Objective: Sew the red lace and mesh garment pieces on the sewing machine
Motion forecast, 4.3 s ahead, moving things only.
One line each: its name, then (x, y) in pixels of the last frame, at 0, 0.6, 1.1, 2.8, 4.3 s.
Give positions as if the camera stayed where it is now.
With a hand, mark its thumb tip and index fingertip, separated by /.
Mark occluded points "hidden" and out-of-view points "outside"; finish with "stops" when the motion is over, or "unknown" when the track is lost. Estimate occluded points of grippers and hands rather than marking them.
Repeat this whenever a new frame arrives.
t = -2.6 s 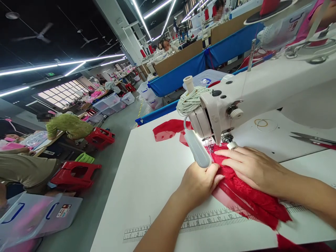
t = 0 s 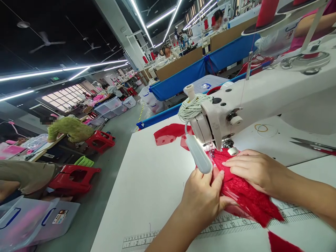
red lace and mesh garment piece: (243, 190) (240, 188) (236, 184) stops
left hand: (244, 205)/(223, 171) (235, 192)/(219, 167) (236, 193)/(218, 166) stops
right hand: (241, 172)/(225, 174) (242, 166)/(228, 173) (236, 166)/(223, 166) unknown

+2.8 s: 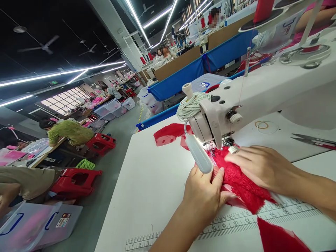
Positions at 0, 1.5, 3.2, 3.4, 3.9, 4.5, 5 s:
red lace and mesh garment piece: (239, 183) (239, 181) (239, 180) (239, 180) (238, 180) (237, 176) (237, 175)
left hand: (240, 194)/(223, 168) (239, 194)/(224, 168) (236, 189)/(219, 164) (238, 189)/(219, 165) (236, 188)/(218, 164) (231, 183)/(216, 160) (234, 185)/(225, 181)

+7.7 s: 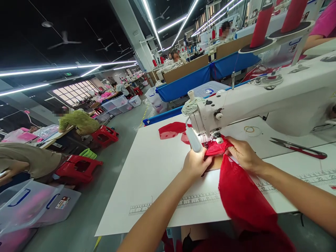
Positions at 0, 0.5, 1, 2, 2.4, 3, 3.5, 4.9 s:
red lace and mesh garment piece: (223, 154) (222, 163) (221, 164) (219, 163) stops
left hand: (208, 157)/(203, 160) (207, 158)/(206, 166) (225, 182)/(213, 158) (223, 180)/(211, 157) (221, 176)/(209, 155) (222, 178)/(210, 156) (221, 179)/(210, 156) (202, 157)/(207, 162)
right hand: (223, 144)/(216, 144) (222, 155)/(215, 160) (220, 156)/(226, 164) (228, 153)/(224, 162) (230, 155)/(220, 160) (230, 154)/(225, 160) (229, 152)/(227, 159) (221, 158)/(218, 161)

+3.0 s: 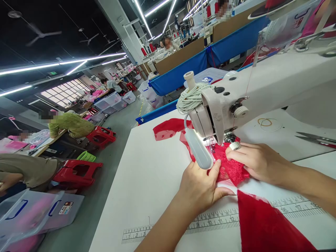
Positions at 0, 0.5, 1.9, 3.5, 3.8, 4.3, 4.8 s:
red lace and mesh garment piece: (231, 170) (232, 168) (231, 170) (238, 183) stops
left hand: (240, 196)/(219, 161) (238, 195)/(219, 161) (209, 165)/(216, 170) (216, 160)/(210, 172) (220, 163)/(219, 171) (240, 192)/(225, 170) (245, 206)/(223, 165)
right hand: (245, 158)/(239, 167) (244, 155)/(242, 166) (233, 164)/(230, 168) (231, 160)/(220, 157) unknown

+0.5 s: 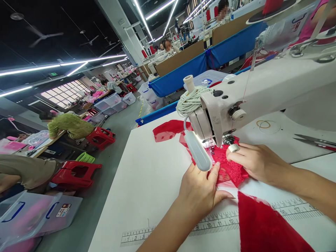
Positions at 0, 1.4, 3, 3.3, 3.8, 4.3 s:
red lace and mesh garment piece: (231, 170) (231, 171) (237, 185) stops
left hand: (237, 197)/(219, 163) (208, 167)/(215, 172) (215, 161)/(210, 173) (220, 165)/(218, 173) (239, 194)/(224, 172) (244, 207)/(223, 167)
right hand: (243, 157)/(241, 168) (232, 166)/(229, 170) (230, 161)/(219, 159) unknown

